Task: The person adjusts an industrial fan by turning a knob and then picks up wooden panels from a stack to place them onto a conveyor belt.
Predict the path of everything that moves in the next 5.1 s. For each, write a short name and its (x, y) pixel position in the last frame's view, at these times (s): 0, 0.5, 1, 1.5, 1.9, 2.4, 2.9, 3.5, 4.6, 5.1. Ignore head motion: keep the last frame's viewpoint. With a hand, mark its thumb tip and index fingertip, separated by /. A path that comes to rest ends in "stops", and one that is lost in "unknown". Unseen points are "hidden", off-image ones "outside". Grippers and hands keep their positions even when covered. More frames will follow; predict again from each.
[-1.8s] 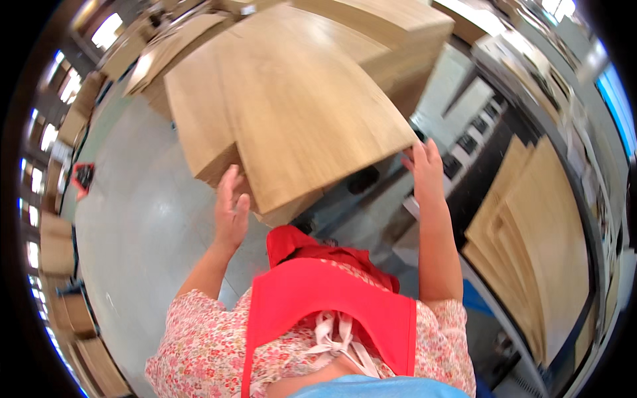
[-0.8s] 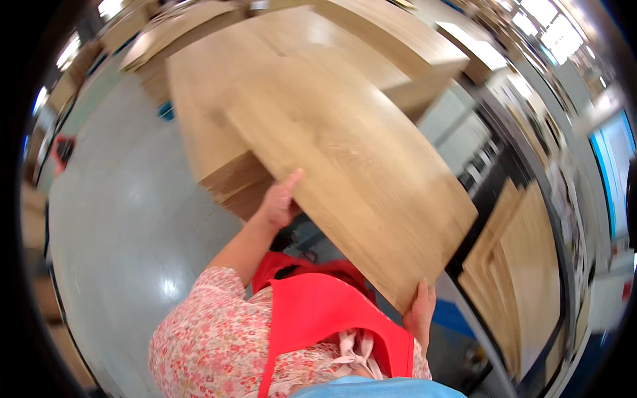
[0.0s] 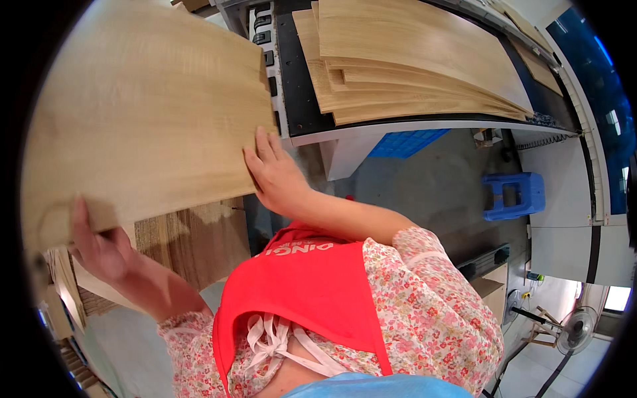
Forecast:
light wooden panel: (144, 114) outside (383, 54) (396, 44) (407, 39) (410, 34) stops
light wooden panel: (124, 59) (124, 59) (124, 59) (124, 59) (124, 59) (124, 59) (118, 62) (132, 87) (172, 142) (156, 123)
left hand: (82, 214)/(74, 198) (418, 15)/outside (402, 105)/(426, 91) (341, 89)/(355, 58) (387, 82)/(389, 53) (240, 29)/(232, 18) (154, 62)/(144, 58) (135, 137)/(129, 129) (168, 180)/(170, 167) (154, 166)/(155, 155)
right hand: (258, 181)/(248, 148) (210, 159)/(229, 107) (209, 141)/(204, 149) (236, 181)/(241, 183) (248, 204)/(249, 204) (263, 184)/(263, 177) (239, 170)/(244, 166) (157, 121)/(158, 122) (301, 167)/(296, 166) (279, 178)/(296, 149)

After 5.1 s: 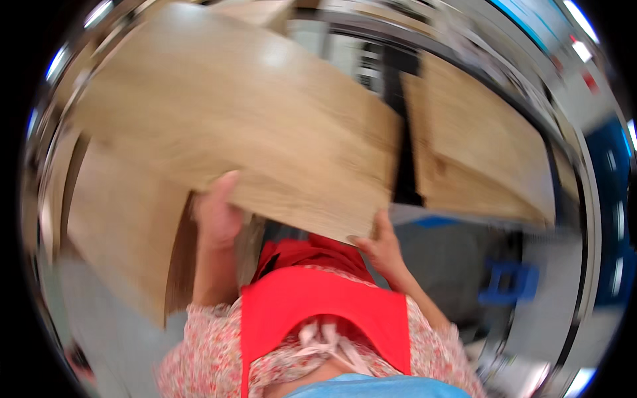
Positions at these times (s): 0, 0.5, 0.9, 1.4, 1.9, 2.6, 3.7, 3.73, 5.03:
light wooden panel: (244, 124) (386, 9) (490, 145) (496, 147) (495, 136) stops
light wooden panel: (249, 10) (249, 10) (249, 10) (249, 10) (249, 10) (207, 22) (256, 122) (257, 124) (243, 142)
left hand: (232, 175)/(235, 161) (477, 89)/(479, 43) (495, 188)/(518, 181) (504, 200)/(518, 186) (413, 43)/(407, 22) (252, 52)/(239, 33) (238, 217)/(234, 216) (234, 214)/(236, 216) (241, 187)/(240, 173)
right hand: (359, 234)/(375, 210) (307, 192)/(337, 157) (302, 152)/(292, 127) (326, 220)/(329, 224) (351, 238)/(347, 235) (341, 224)/(344, 217) (317, 191)/(303, 190) (321, 195)/(306, 194) (336, 248)/(342, 217)

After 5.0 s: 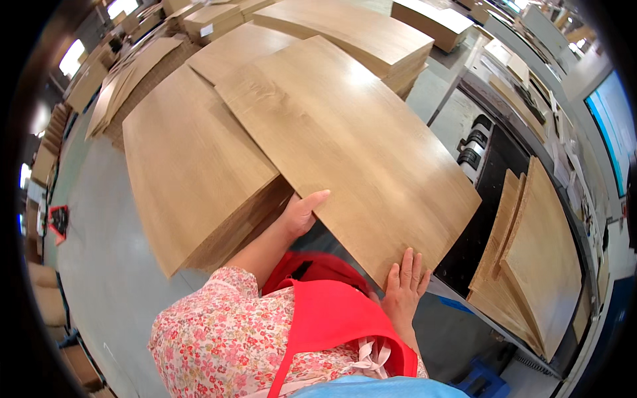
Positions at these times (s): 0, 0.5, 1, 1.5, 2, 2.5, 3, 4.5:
light wooden panel: (348, 154) (369, 112) (560, 200) (531, 260) (538, 254) (543, 261) stops
light wooden panel: (348, 25) (348, 25) (348, 25) (348, 25) (348, 25) (348, 25) (359, 26) (358, 156)
left hand: (324, 193)/(328, 177) (351, 177)/(358, 156) (528, 283)/(580, 270) (491, 293)/(520, 291) (509, 276)/(529, 269) (531, 237)/(544, 222) (389, 72)/(385, 49) (288, 177)/(312, 181)
right hand: (372, 290)/(394, 269) (406, 266)/(425, 249) (374, 208)/(390, 182) (410, 189)/(397, 183) (395, 210)/(411, 193) (419, 228)/(426, 218) (423, 238)/(433, 229) (402, 268)/(385, 265)

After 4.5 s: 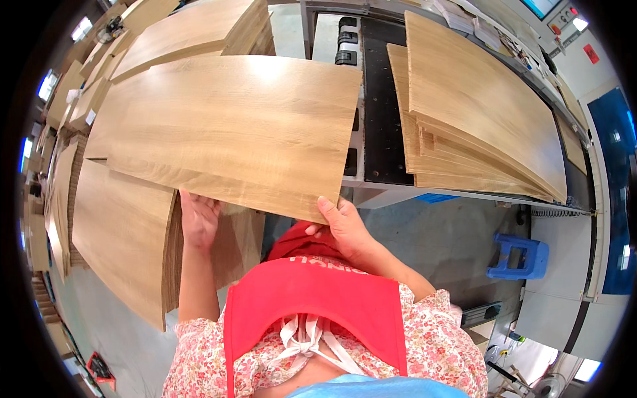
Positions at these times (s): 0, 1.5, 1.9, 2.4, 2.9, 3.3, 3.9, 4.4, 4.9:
light wooden panel: (234, 129) (219, 131) (202, 39) (474, 40) (481, 106) (505, 111) (478, 90) stops
light wooden panel: (184, 32) (184, 32) (184, 32) (184, 32) (184, 32) (184, 32) (184, 32) (188, 35) (210, 97)
left hand: (186, 189)/(209, 177) (212, 171)/(212, 155) (186, 109)/(169, 88) (463, 110)/(515, 87) (470, 157)/(490, 141) (509, 163)/(518, 140) (270, 18)/(252, 8) (223, 62)/(207, 49) (246, 179)/(239, 150)
right hand: (321, 196)/(310, 203) (350, 177)/(341, 185) (326, 149)/(306, 176) (227, 105)/(209, 130) (262, 155)/(249, 156) (299, 162)/(293, 142) (328, 161)/(327, 155) (336, 161)/(337, 154) (264, 165)/(254, 169)

